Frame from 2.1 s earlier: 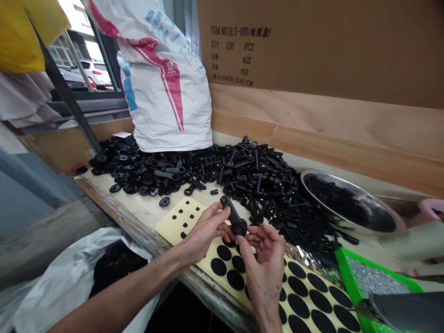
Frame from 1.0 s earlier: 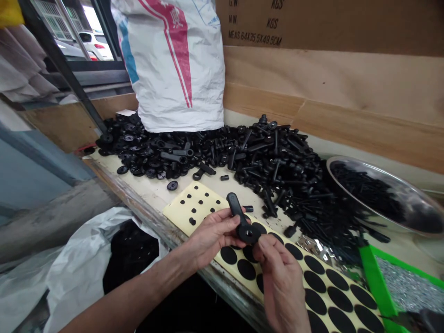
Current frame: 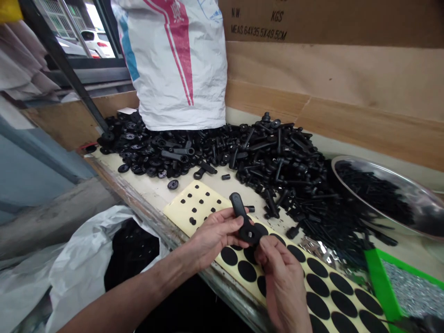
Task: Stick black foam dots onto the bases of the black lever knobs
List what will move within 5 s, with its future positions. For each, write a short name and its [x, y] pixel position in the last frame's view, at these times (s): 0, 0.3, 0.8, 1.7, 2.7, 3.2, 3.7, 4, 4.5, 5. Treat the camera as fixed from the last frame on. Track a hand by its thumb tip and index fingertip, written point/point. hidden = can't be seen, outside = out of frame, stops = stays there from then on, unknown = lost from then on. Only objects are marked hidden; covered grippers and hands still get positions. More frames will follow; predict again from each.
black lever knob: [243, 219] [244, 218] [240, 210] [243, 218] [243, 218] [237, 214] [223, 225] [163, 228] hidden hidden
black foam dot: [259, 234] [259, 233] [259, 235] [259, 233] [256, 234] [247, 230] [232, 242] [167, 246] hidden hidden
left hand: [246, 218]/[252, 212] [248, 216]/[253, 210] [247, 210]/[248, 206] [247, 217]/[253, 210] [251, 228]/[253, 213] [245, 235]/[247, 217] [232, 231]/[233, 231] [161, 234]/[169, 227] [234, 251]/[237, 247] [229, 255]/[232, 240]
right hand: [263, 238]/[265, 258] [263, 235]/[263, 254] [270, 241]/[269, 255] [263, 235]/[263, 254] [259, 235]/[258, 248] [254, 233]/[256, 245] [239, 235]/[233, 244] [245, 244]/[241, 240] [241, 249]/[242, 242] [241, 248]/[242, 255]

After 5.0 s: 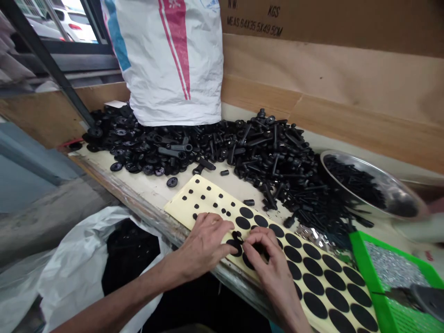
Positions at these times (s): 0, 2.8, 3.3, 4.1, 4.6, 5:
black foam dot: [238, 238] hidden [286, 250] [281, 246] stops
left hand: [236, 247]/[237, 232] [275, 227]/[279, 221] [277, 229]/[279, 222] [272, 223]/[277, 221] [273, 226]/[278, 222] [275, 227]/[279, 224]

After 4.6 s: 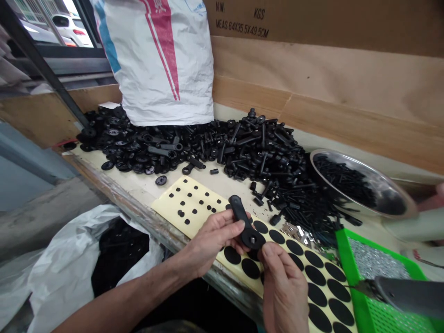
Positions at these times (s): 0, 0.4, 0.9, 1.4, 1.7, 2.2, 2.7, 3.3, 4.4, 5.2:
black lever knob: [244, 223] [244, 223] [243, 223] [241, 221] [235, 220] [216, 216] [213, 226] hidden hidden hidden
black foam dot: [259, 241] [259, 242] [258, 241] [257, 242] [256, 238] [235, 226] [227, 243] hidden hidden hidden
black foam dot: [232, 254] [232, 254] [232, 254] [232, 254] [232, 254] [232, 254] [232, 254] [232, 254] [214, 252] [252, 251]
left hand: [248, 221]/[255, 218] [249, 222]/[256, 220] [248, 221]/[255, 218] [248, 225]/[251, 216] [247, 233]/[245, 216] [234, 230]/[232, 217] [227, 231]/[226, 227] unknown
right hand: [266, 246]/[262, 250] [265, 246]/[261, 250] [263, 246]/[260, 251] [260, 244]/[258, 249] [257, 242]/[256, 250] [257, 241]/[263, 229] [234, 235]/[231, 240] [229, 241]/[228, 237] [222, 255]/[219, 259] [262, 250]/[260, 254]

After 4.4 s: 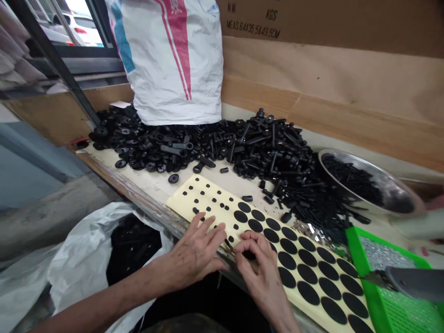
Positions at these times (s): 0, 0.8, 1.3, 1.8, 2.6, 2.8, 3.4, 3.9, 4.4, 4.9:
black lever knob: hidden hidden hidden [277, 193] [244, 218] [249, 221] [252, 221] stops
black foam dot: [230, 247] [274, 245] hidden hidden [284, 227] [273, 237] stops
left hand: [226, 263]/[230, 238] [268, 244]/[268, 246] [286, 197]/[286, 188] [266, 189]/[271, 188] [247, 211]/[252, 216] [252, 216]/[259, 222] [256, 215]/[261, 220] [257, 212]/[257, 222] [257, 215]/[260, 224] [255, 214]/[260, 220]
right hand: [239, 250]/[237, 254] [282, 244]/[280, 248] unknown

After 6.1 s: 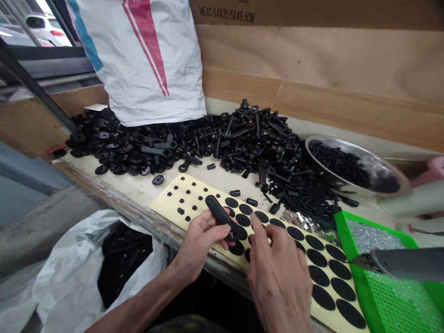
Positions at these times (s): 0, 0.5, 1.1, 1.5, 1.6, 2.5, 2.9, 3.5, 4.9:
black lever knob: [223, 217] [219, 222] [140, 229] hidden hidden hidden hidden hidden hidden
black foam dot: [239, 232] [231, 237] hidden hidden hidden hidden hidden hidden hidden
black foam dot: hidden [227, 213] [227, 213] [227, 213] [227, 213] [229, 215] [259, 221] [295, 214] [247, 225]
left hand: [232, 227]/[232, 214] [225, 228]/[230, 213] [145, 224]/[152, 219] [215, 224]/[220, 218] [222, 222]/[226, 214] [224, 215]/[225, 216] [254, 222]/[251, 223] [260, 174]/[260, 166] [230, 206]/[238, 207]
right hand: [260, 241]/[251, 221] [234, 239]/[234, 232] [232, 226]/[228, 222] [233, 216]/[232, 213] [233, 215]/[231, 214] [236, 217]/[233, 215] [270, 221]/[267, 225] [301, 229]/[306, 226] [253, 226]/[253, 238]

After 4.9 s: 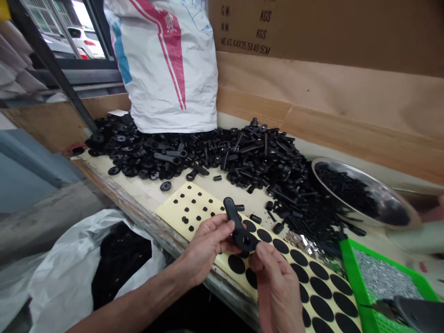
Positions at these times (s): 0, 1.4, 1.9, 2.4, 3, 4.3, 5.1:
black lever knob: [237, 225] [237, 224] [230, 222] [226, 223] hidden hidden hidden
black foam dot: [252, 242] [248, 239] [243, 239] [239, 240] hidden hidden hidden
black foam dot: [236, 218] [236, 218] [236, 218] [236, 218] [236, 218] [235, 219] [253, 228]
left hand: [237, 221]/[243, 223] [237, 223]/[246, 222] [239, 237]/[240, 219] [233, 238]/[235, 224] [135, 219]/[137, 216] [240, 213]/[233, 219] [232, 211]/[231, 217]
right hand: [258, 244]/[257, 257] [254, 243]/[253, 253] [248, 242]/[248, 249] [255, 235]/[246, 233] [247, 228]/[244, 224] [247, 223]/[240, 227] [265, 230]/[257, 233]

